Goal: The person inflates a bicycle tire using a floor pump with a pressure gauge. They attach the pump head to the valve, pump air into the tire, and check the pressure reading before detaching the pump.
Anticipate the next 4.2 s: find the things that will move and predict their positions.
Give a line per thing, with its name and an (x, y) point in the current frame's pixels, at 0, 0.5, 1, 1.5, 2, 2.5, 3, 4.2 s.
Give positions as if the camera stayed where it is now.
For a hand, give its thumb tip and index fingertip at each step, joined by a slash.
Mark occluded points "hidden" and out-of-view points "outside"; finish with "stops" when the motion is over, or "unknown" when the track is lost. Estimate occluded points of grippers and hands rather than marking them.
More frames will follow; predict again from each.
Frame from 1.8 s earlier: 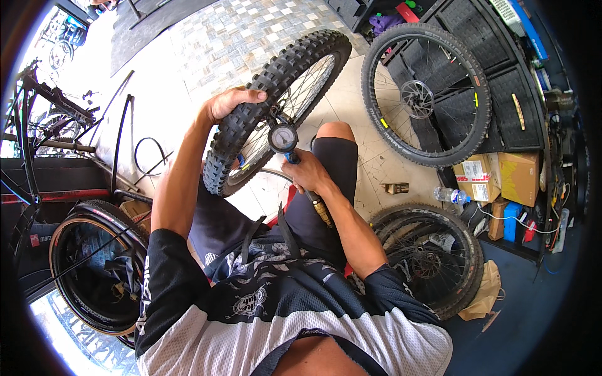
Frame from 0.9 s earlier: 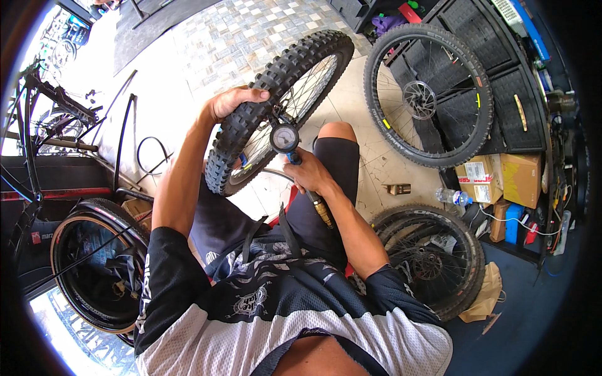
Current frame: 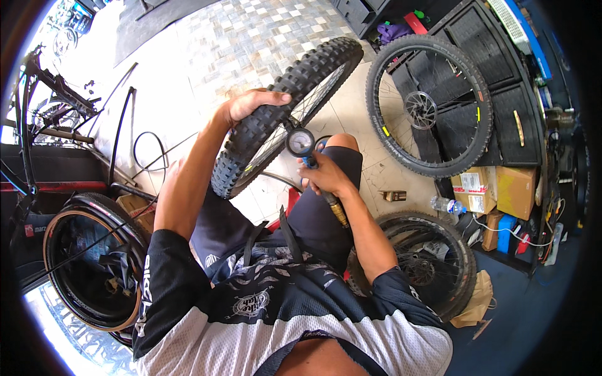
knobby-tire bicycle wheel: (287, 117) (295, 117) (293, 116) (296, 123) (297, 123) (286, 111) (238, 99) (241, 130)
blue tire inflator with pressure gauge: (304, 151) (366, 203) hidden hidden hidden (370, 202) (369, 174) (382, 153)
left hand: (288, 96)/(285, 114) (356, 126)/(331, 125) (356, 122)/(333, 122) (359, 123)/(336, 124) (359, 124)/(336, 125) (339, 103)/(320, 108) (187, 101)/(175, 100) (166, 148)/(173, 158)
right hand: (298, 170)/(299, 165) (344, 185)/(348, 183) (356, 191)/(363, 173) (359, 194)/(363, 174) (359, 198)/(361, 176) (346, 179)/(351, 177) (354, 178)/(357, 174) (365, 160)/(363, 157)

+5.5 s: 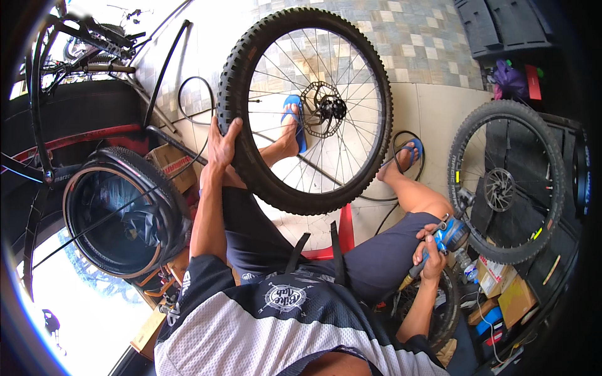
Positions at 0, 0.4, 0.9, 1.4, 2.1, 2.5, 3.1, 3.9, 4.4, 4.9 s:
knobby-tire bicycle wheel: (309, 110) (369, 182) (385, 188) (387, 190) (383, 197) stops
blue tire inflator with pressure gauge: (449, 235) (441, 243) (435, 259) (432, 250) (424, 249) (406, 271) (401, 256) (397, 252) (392, 246) (397, 250)
left hand: (237, 120)/(224, 117) (340, 192)/(297, 158) (330, 149)/(346, 141) (355, 160)/(366, 148) (261, 151)/(253, 127) (421, 253)/(427, 252) (408, 236)/(410, 232) (402, 228)/(405, 224) (398, 217)/(395, 213) (403, 222)/(400, 217)
right hand: (430, 236)/(428, 226) (424, 243)/(425, 236) (420, 259)/(421, 250) (416, 252)/(417, 243) (410, 252)/(422, 238) (393, 261)/(410, 252) (391, 252)/(409, 243) stops

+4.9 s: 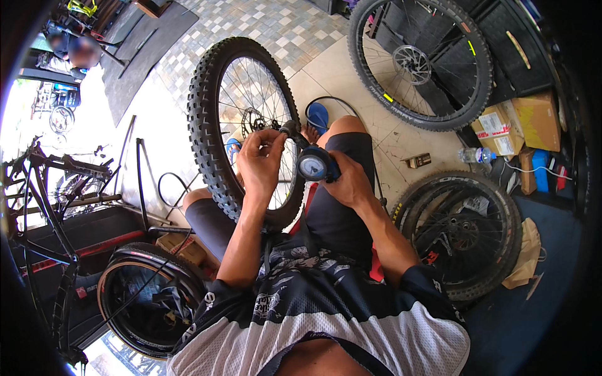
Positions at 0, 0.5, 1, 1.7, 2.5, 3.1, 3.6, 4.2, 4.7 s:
right hand: (321, 177)/(327, 154) (322, 177)/(329, 153) (322, 175)/(331, 152) (312, 178)/(313, 163) (312, 183)/(316, 168) (314, 178)/(322, 162) (315, 178)/(322, 161) (312, 178)/(313, 162) (312, 178)/(314, 168)

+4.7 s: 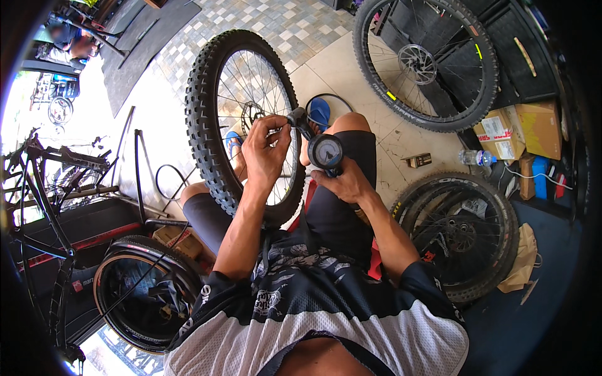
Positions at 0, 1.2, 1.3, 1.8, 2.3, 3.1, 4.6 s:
blue tire inflator with pressure gauge: (325, 154) (331, 154) (331, 154) (331, 157) (330, 159) (329, 160) (333, 179)
left hand: (286, 127)/(283, 122) (290, 127)/(289, 120) (291, 129)/(289, 122) (294, 129)/(294, 107) (295, 125)/(298, 110) (305, 136)/(299, 115) (317, 162)/(313, 133)
right hand: (313, 175)/(315, 165) (316, 181)/(320, 171) (316, 180)/(319, 171) (316, 187)/(317, 177) (314, 189)/(316, 178) (341, 158)/(346, 132) (320, 153)/(314, 143)

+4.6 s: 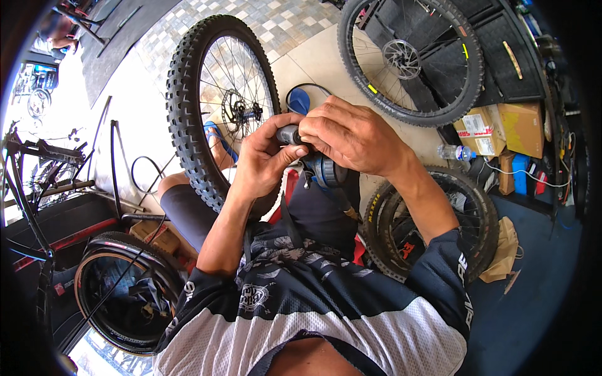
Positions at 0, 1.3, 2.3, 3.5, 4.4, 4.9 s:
blue tire inflator with pressure gauge: (323, 167) (326, 169) (305, 157) (303, 156) (273, 149) (278, 129)
left hand: (305, 150)/(301, 120) (300, 150)/(304, 109) (271, 123)/(275, 101) (262, 127)/(276, 109) (226, 127)/(236, 105) (183, 111)/(157, 108)
right hand: (310, 140)/(304, 129) (326, 121)/(320, 85) (309, 180)/(307, 159) (306, 182)/(300, 161) (280, 190)/(267, 180) (275, 158)/(270, 154)

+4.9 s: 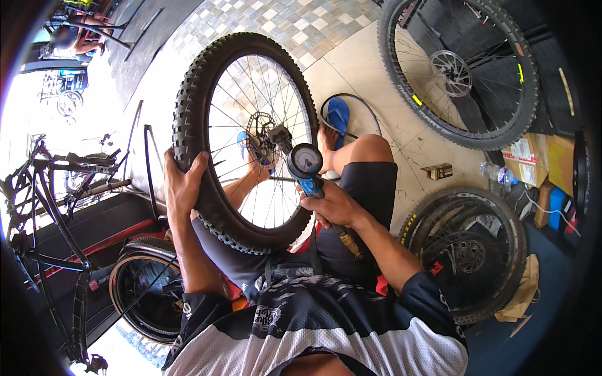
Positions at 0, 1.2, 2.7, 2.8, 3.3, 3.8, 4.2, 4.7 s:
blue tire inflator with pressure gauge: (307, 167) (254, 175) stops
left hand: (201, 154)/(175, 147) (196, 150)/(178, 153) (197, 148)/(177, 150) (198, 149)/(178, 150) (197, 149)/(179, 150) (164, 151)/(190, 144) (174, 151)/(206, 150) (173, 150)/(202, 149)
right hand: (301, 201)/(297, 193) (261, 204)/(251, 202) (256, 208)/(249, 207) stops

